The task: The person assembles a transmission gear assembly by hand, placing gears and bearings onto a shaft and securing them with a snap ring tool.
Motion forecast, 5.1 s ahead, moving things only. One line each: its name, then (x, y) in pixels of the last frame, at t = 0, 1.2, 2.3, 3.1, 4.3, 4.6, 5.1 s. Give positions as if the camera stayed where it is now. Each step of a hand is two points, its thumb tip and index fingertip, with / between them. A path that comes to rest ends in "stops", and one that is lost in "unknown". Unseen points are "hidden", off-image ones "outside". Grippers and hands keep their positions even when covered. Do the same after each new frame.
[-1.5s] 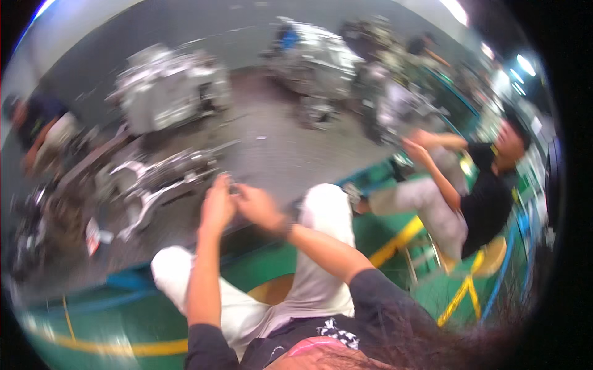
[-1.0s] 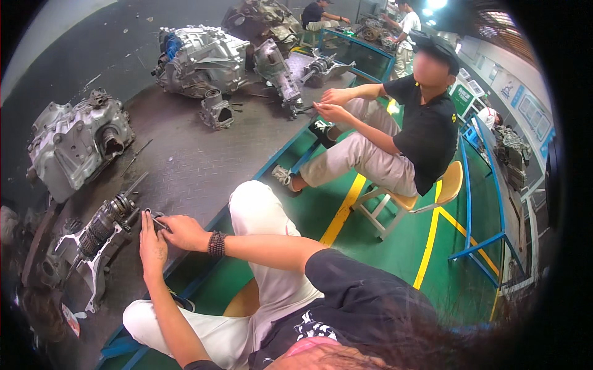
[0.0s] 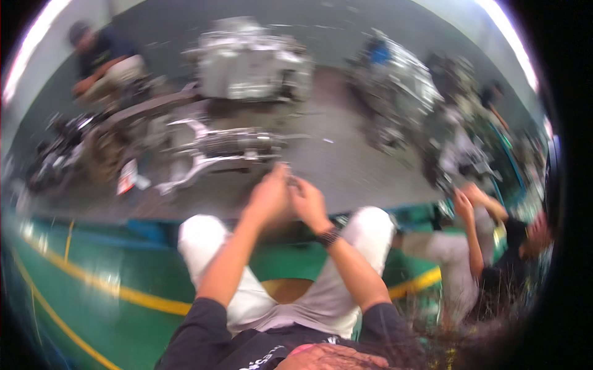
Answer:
slim silver wrench: hidden (294, 180) (294, 182) (293, 183) (296, 167) (262, 160) (206, 150)
right hand: (292, 187)/(293, 178) (295, 187)/(296, 176) (295, 188)/(296, 178) (296, 186)/(288, 181) (303, 166)/(301, 165) (298, 128)/(292, 122) (340, 110)/(311, 111)

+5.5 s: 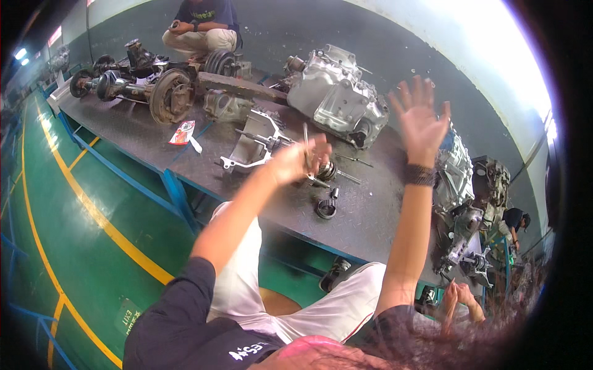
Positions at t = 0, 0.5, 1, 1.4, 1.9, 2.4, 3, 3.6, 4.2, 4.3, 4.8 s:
slim silver wrench: (306, 139) (321, 233) (15, 113) (289, 272) (344, 185) (350, 180) (343, 190) (347, 195) (338, 194) (335, 196) (344, 196)
left hand: (314, 137)/(326, 138) (320, 243)/(319, 249) (50, 155)/(90, 138) (289, 281)/(288, 286) (343, 190)/(333, 200) (336, 203)/(329, 205) (325, 192)/(320, 186) (325, 210)/(329, 193) (324, 208)/(324, 200) (326, 207)/(325, 199) (327, 201)/(327, 197)
right hand: (445, 103)/(423, 82) (508, 114)/(503, 93) (456, 163)/(451, 158) (350, 234)/(340, 224) (353, 182)/(347, 180) (358, 181)/(355, 176) (352, 191)/(349, 186) (355, 186)/(352, 179) (345, 188)/(344, 180) (342, 190)/(342, 182) (347, 189)/(347, 182)

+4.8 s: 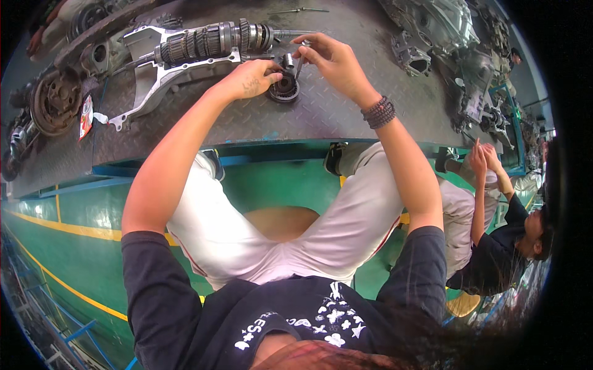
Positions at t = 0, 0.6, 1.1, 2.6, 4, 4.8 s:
dark round gear: (284, 89) (285, 86) (292, 85) (294, 79) (291, 85) (291, 83)
left hand: (281, 77)/(280, 71) (286, 74)/(285, 71) (287, 75)/(287, 73) (285, 86)/(286, 72) (292, 95)/(288, 62) (293, 95)/(288, 50)
right hand: (301, 51)/(296, 42) (309, 45)/(306, 42) (291, 93)/(297, 69) (290, 92)/(299, 74) (304, 82)/(297, 65) (297, 79)/(292, 73)

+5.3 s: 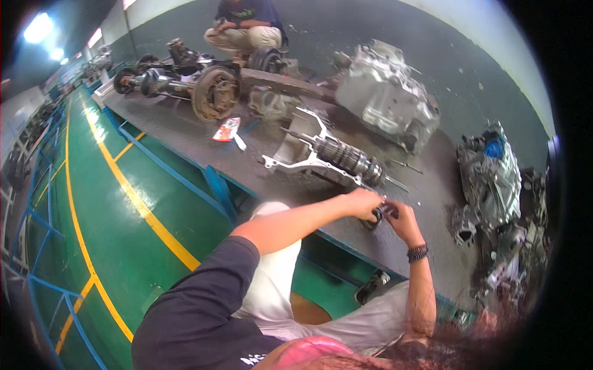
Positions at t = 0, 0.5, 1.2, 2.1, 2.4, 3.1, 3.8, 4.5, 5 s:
slim silver wrench: hidden hidden hidden hidden hidden (408, 201) (420, 199) (431, 196) (385, 211)
left hand: (373, 220)/(380, 204) (376, 213)/(379, 203) (361, 206)/(372, 198) (359, 203)/(368, 196) (360, 204)/(369, 198) (376, 221)/(379, 200) (374, 227)/(372, 191) (363, 221)/(373, 195) (367, 223)/(374, 200)
right hand: (387, 216)/(386, 202) (385, 214)/(385, 207) (378, 215)/(378, 208) (373, 211)/(375, 201) (373, 212)/(375, 203) (407, 202)/(408, 202) (380, 181)/(390, 177) (440, 196)/(440, 203) (390, 189)/(390, 200)

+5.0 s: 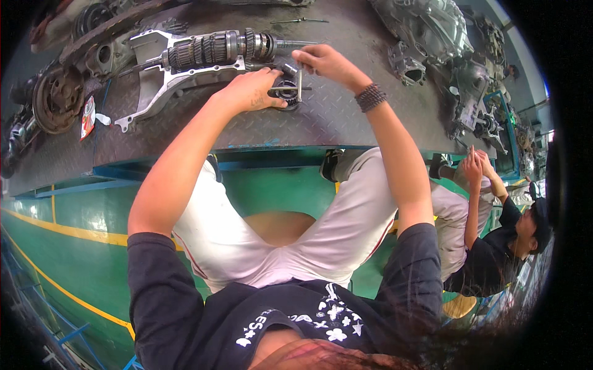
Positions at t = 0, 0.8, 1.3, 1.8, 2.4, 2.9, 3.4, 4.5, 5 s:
slim silver wrench: (299, 81) (284, 88) (284, 88) (282, 86) (295, 64) (295, 67) (293, 73) (291, 68) hidden
left hand: (284, 105)/(279, 75) (282, 106)/(274, 79) (286, 108)/(273, 78) (283, 104)/(277, 81) (276, 101)/(276, 76) (293, 94)/(282, 77) (289, 92)/(283, 79) (289, 83)/(286, 62) (288, 85)/(286, 70)
right hand: (292, 54)/(299, 66) (270, 65)/(285, 79) (271, 65)/(283, 79) (275, 66)/(281, 75) (293, 62)/(288, 55) (299, 66)/(297, 58) stops

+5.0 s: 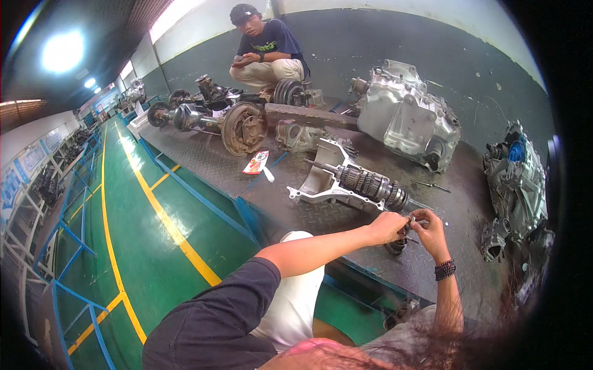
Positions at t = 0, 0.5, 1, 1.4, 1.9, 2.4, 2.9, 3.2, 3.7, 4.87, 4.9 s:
slim silver wrench: (409, 239) (409, 240) (407, 242) (405, 241) (405, 242) (406, 242) (407, 236) (407, 224) (409, 217) hidden hidden
small metal sleeve: hidden hidden hidden (407, 223) (407, 223) (407, 223) (408, 220) (409, 213) (406, 211) (410, 219) (410, 219)
left hand: (402, 235)/(406, 222) (401, 238)/(403, 229) (402, 238)/(406, 222) (397, 237)/(399, 225) (393, 237)/(397, 226) (392, 237)/(395, 226) (406, 232)/(411, 216) (409, 229)/(413, 209) (410, 223)/(414, 205) (410, 229)/(412, 216) (410, 229)/(412, 216)
right hand: (414, 223)/(415, 215) (412, 222)/(412, 217) (412, 222)/(413, 219) (413, 223)/(416, 219) (414, 225)/(417, 220) (413, 224)/(415, 220) (413, 223)/(416, 219) (413, 223)/(416, 219) (414, 222)/(418, 219) (410, 233)/(413, 231) (410, 233)/(413, 231)

